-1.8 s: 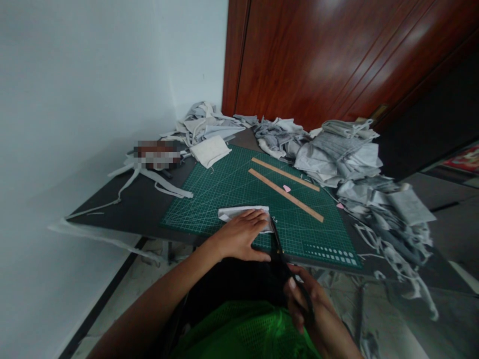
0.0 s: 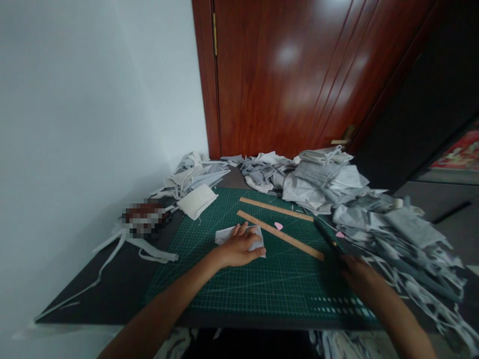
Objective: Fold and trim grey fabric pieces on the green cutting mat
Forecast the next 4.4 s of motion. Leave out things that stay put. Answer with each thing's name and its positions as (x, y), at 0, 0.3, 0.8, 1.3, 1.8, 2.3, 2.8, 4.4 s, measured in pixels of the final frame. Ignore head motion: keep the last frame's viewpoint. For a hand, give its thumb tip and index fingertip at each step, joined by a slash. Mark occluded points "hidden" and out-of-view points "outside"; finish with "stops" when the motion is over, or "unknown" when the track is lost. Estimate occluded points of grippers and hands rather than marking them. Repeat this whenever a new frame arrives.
small grey fabric piece: (241, 238) (242, 233) (255, 253) (256, 245) (254, 243) (252, 242) (251, 241) (251, 226)
left hand: (264, 254)/(262, 242) (263, 246)/(263, 237) (266, 281)/(277, 264) (257, 247)/(257, 246) (241, 242)/(242, 238) (245, 248)/(242, 237) (240, 240)/(239, 238) (241, 221)/(241, 221)
right hand: (344, 269)/(336, 260) (343, 268)/(336, 262) (254, 229)/(246, 231) (261, 238)/(256, 236) (265, 237)/(260, 236) (266, 240)/(261, 232) (263, 239)/(263, 240) (263, 236)/(258, 222)

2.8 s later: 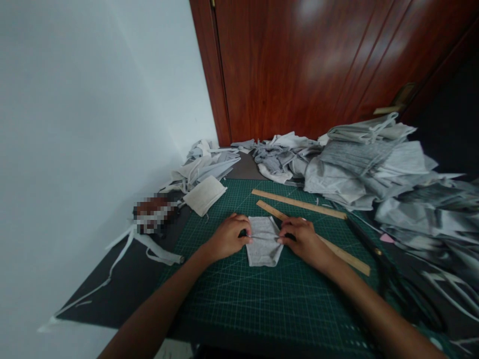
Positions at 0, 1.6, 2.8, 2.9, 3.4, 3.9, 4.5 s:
small grey fabric piece: (264, 241) (264, 227) (269, 232) (270, 233) stops
left hand: (251, 239)/(250, 238) (251, 219)/(251, 219) (263, 229)/(262, 231) (260, 225)/(263, 234) (261, 229)/(253, 226) (264, 232)/(258, 228) (259, 228)/(255, 230)
right hand: (279, 239)/(279, 239) (279, 242)/(272, 222) (277, 228)/(279, 232) (278, 228)/(280, 230) (283, 222)/(287, 227) (294, 219)/(292, 225) (295, 217)/(290, 226)

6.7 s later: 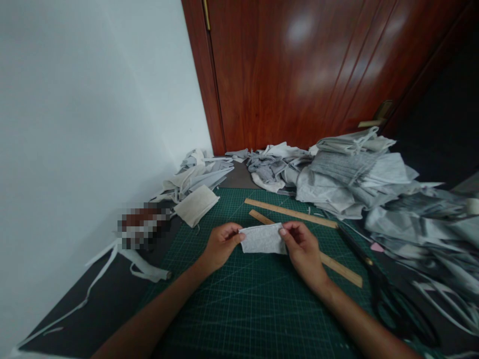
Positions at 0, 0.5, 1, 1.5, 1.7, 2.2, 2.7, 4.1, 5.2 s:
small grey fabric piece: (263, 238) (268, 243) (269, 243) (269, 241) (269, 242) (270, 244) (270, 239) (268, 260) (273, 257)
left hand: (246, 236)/(244, 235) (249, 239)/(249, 242) (252, 240)/(247, 244) (251, 239)/(249, 245) (250, 238)/(249, 248) (251, 242)/(251, 249) (249, 240)/(250, 243) (260, 261)/(260, 251) (260, 258)/(259, 260)
right hand: (281, 229)/(283, 230) (286, 225)/(286, 231) (290, 224)/(289, 230) (289, 225)/(295, 216) (290, 226)/(294, 214) (289, 225)/(286, 225) (290, 225)/(287, 227) (280, 233)/(277, 237) (282, 228)/(283, 221)

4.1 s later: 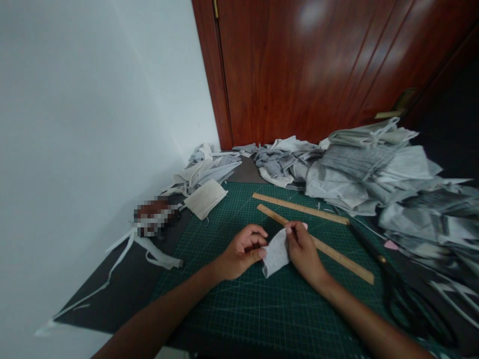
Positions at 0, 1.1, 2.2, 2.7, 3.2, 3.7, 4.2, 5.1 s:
small grey fabric piece: (276, 252) (282, 249) (262, 247) (260, 251) (250, 253) stops
large black scissors: (390, 273) (390, 273) (390, 273) (390, 273) (390, 273) (390, 273) (390, 273) (411, 307)
left hand: (269, 252)/(268, 243) (268, 250)/(267, 252) (271, 258)/(278, 266) (270, 263)/(279, 265) (264, 258)/(260, 256) (263, 263)/(270, 268) (267, 268)/(269, 270) (268, 268)/(269, 276)
right hand: (288, 227)/(285, 230) (291, 222)/(291, 215) (285, 256)/(275, 264) (289, 266)/(277, 279) (278, 276)/(260, 282) (285, 276)/(274, 284) (291, 271)/(281, 257) (417, 356)/(425, 336)

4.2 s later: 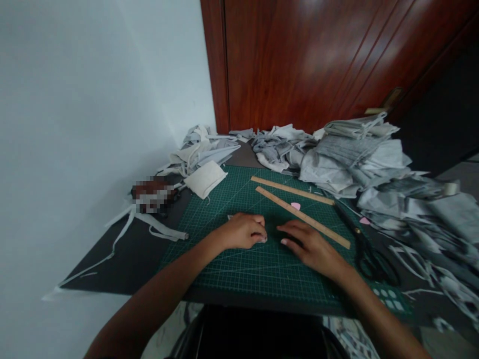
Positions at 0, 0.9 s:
large black scissors: (363, 242) (373, 263)
right hand: (286, 239)/(277, 230) (373, 294)/(379, 282)

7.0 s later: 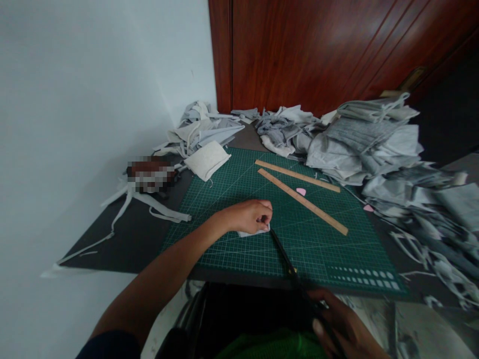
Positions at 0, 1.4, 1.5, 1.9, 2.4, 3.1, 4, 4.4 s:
large black scissors: (297, 281) (293, 277) (292, 277) (291, 274) (290, 275) stops
left hand: (267, 231)/(264, 228) (266, 231)/(273, 231) (266, 232)/(272, 231) (265, 231)/(275, 218) (266, 233)/(269, 225) stops
right hand: (310, 313)/(300, 310) (305, 305)/(296, 295) (303, 300)/(295, 292) (302, 301)/(292, 291) (304, 298)/(295, 292) (305, 303)/(293, 292) (303, 304)/(291, 297) (302, 307)/(293, 299)

